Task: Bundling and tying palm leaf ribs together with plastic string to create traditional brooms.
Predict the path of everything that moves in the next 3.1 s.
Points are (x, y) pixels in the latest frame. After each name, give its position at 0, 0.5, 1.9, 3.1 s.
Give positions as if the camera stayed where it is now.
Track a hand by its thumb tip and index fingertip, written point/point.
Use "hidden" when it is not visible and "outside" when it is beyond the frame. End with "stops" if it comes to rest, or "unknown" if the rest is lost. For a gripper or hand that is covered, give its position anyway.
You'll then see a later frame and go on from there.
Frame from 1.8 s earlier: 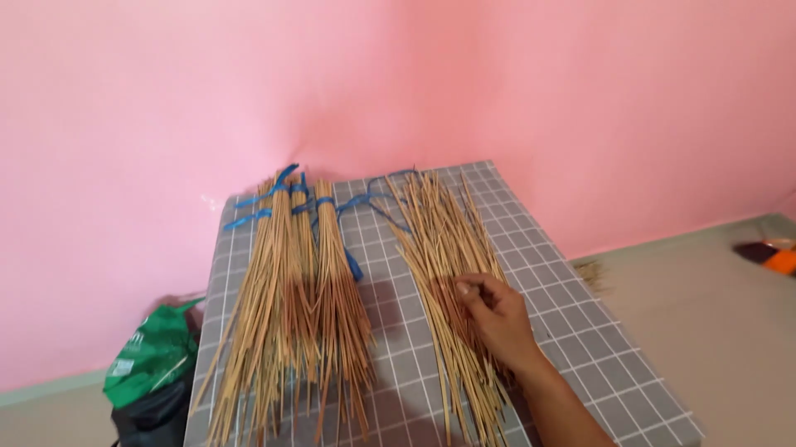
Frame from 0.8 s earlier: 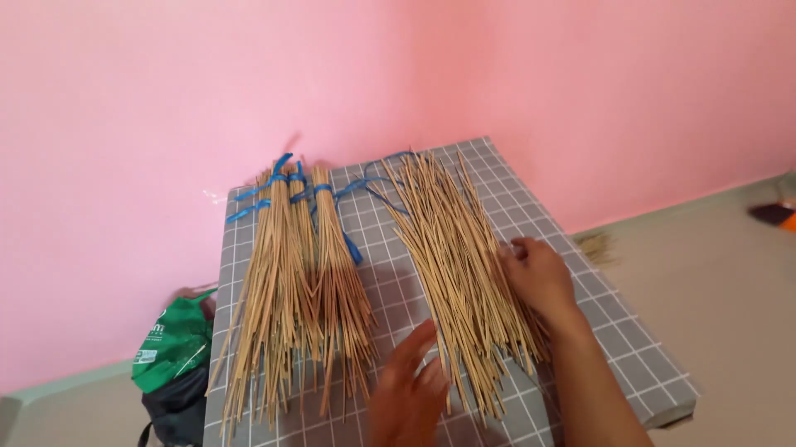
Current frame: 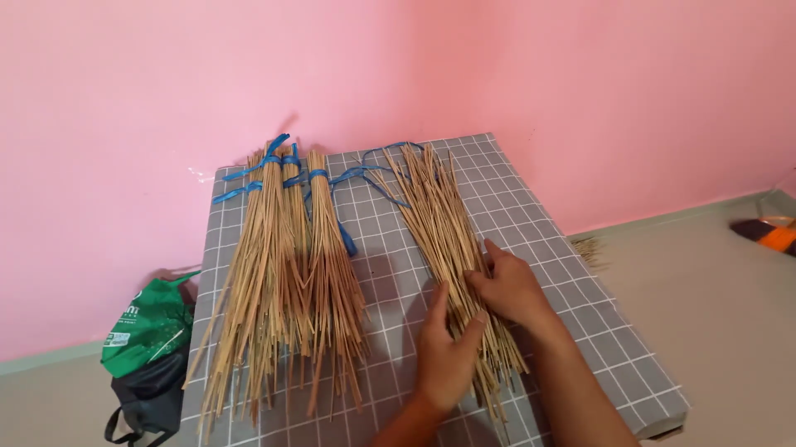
large untied bundle of palm ribs: (458, 255) (460, 254) (487, 242) (552, 170)
pile of loose palm ribs: (445, 255) (441, 257) (468, 304) (468, 304)
left hand: (478, 319)/(445, 283) (482, 326)/(449, 286) (490, 344)/(470, 305) (477, 326)/(464, 277)
right hand: (473, 279)/(490, 244) (463, 287)/(481, 242) (494, 289)/(500, 234) (506, 244)/(511, 215)

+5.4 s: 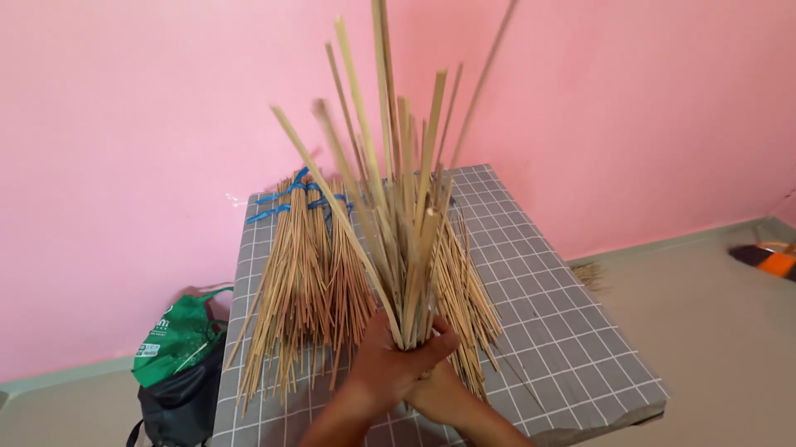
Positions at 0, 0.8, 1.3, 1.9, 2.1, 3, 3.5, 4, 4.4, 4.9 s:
large untied bundle of palm ribs: (404, 236) (404, 231) (385, 207) (346, 204) (364, 208) (407, 241) (396, 242) (408, 221) (393, 220) (406, 219)
left hand: (449, 343)/(445, 334) (438, 339)/(433, 342) (438, 342)/(439, 329) (409, 299)/(425, 319) (412, 304)/(419, 301) (441, 328)/(443, 319) (434, 316)/(437, 311) (443, 324)/(416, 312) (434, 322)/(426, 314) (436, 328)/(430, 304)

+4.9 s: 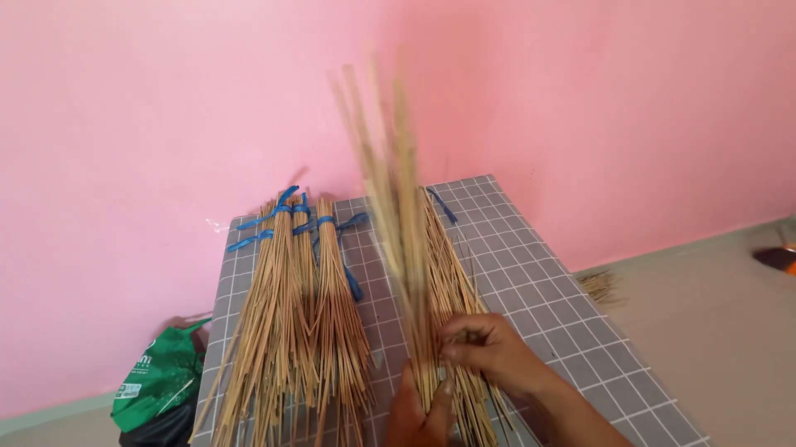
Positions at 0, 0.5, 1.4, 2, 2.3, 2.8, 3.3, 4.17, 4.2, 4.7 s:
large untied bundle of palm ribs: (408, 255) (395, 252) (376, 251) (402, 249) (421, 248) (463, 259) (407, 251) (394, 243) (390, 243) (389, 253)
single palm rib: hidden hidden (513, 204) (478, 254) (453, 279) hidden hidden hidden hidden hidden
left hand: (447, 385)/(440, 353) (440, 389)/(440, 373) (430, 368)/(434, 359) (434, 371)/(438, 343) (440, 378)/(437, 346) (443, 402)/(439, 345) (444, 378)/(440, 382) stops
right hand: (446, 350)/(440, 338) (471, 327)/(478, 322) (527, 267)/(513, 263) (454, 348)/(445, 338) (448, 371)/(436, 355) (453, 387)/(436, 357) (475, 319)/(483, 319) (477, 309)/(485, 325) (479, 307)/(488, 324) (492, 293)/(490, 313)

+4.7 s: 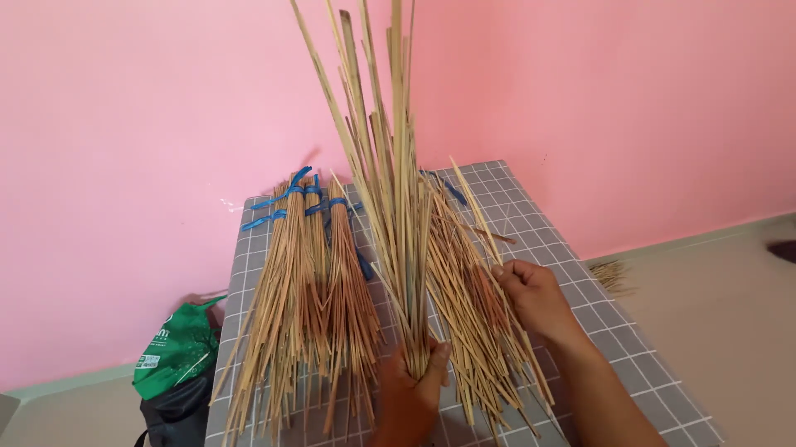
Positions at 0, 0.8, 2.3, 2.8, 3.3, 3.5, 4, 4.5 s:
large untied bundle of palm ribs: (396, 230) (402, 234) (399, 201) (413, 196) (344, 210) (344, 226) (421, 249) (442, 259)
small bunch of palm ribs: (498, 267) (486, 294) (454, 292) (456, 272) (495, 222) (502, 215) hidden hidden
left hand: (444, 350)/(442, 351) (441, 282)/(441, 284) (444, 257)/(401, 253) (456, 260)/(445, 248) (413, 301)/(417, 299) (417, 335)/(416, 332) (439, 393)/(443, 355) (459, 408)/(460, 408)
right hand: (498, 271)/(495, 291) (492, 295)/(493, 310) (458, 308)/(451, 316) (466, 290)/(469, 314) (492, 288)/(474, 304) (481, 297)/(460, 305) (445, 356)/(426, 332) (434, 431)/(425, 300)

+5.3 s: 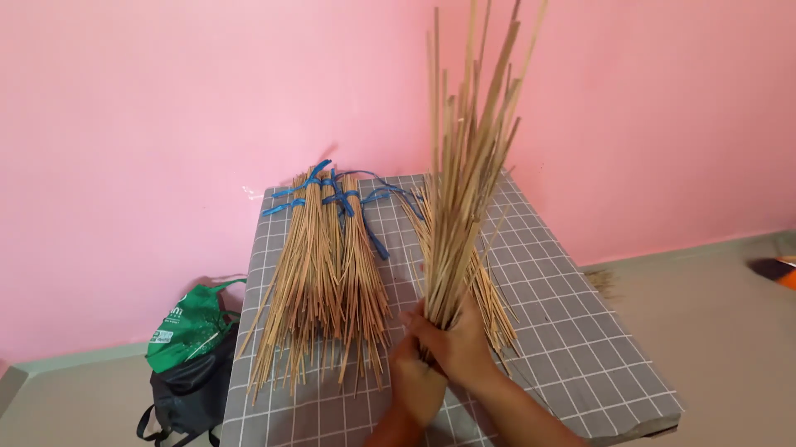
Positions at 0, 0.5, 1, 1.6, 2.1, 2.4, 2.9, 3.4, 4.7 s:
large untied bundle of palm ribs: (458, 217) (438, 220) (462, 219) (492, 221) (497, 215) (500, 224) (484, 217) (443, 237) (424, 224)
left hand: (448, 344)/(433, 311) (448, 336)/(425, 303) (449, 348)/(446, 318) (413, 428)/(403, 399) (405, 374)/(412, 353) (394, 424)/(424, 407) (464, 388)/(439, 298) (461, 343)/(464, 330) (452, 351)/(456, 338)
right hand: (409, 320)/(419, 292) (407, 320)/(406, 298) (410, 315)/(414, 301) (421, 306)/(421, 293) (422, 307)/(422, 297) (427, 309)/(425, 297) (416, 318)/(415, 310) (480, 246)/(468, 231) (464, 282)/(458, 254)

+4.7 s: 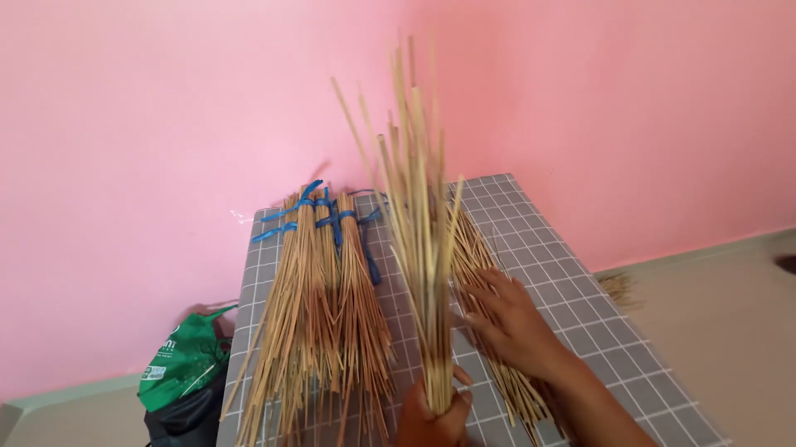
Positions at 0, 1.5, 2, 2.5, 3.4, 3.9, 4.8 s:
large untied bundle of palm ribs: (423, 255) (523, 242) (569, 249) (616, 267) (564, 237) (509, 257) (493, 235)
blue plastic string: (338, 202) (338, 202) (338, 202) (379, 204) (370, 44) (422, 371) (370, 418)
left hand: (462, 401)/(465, 386) outside (384, 242)/(379, 246) (384, 252)/(381, 254) (291, 73)/(301, 15) outside/(424, 423) (500, 436)/(485, 378)
right hand: (470, 320)/(462, 287) (452, 351)/(447, 336) (469, 371)/(499, 303) (474, 385)/(469, 364) (464, 357)/(456, 338) (457, 372)/(441, 315) (431, 334)/(412, 305)

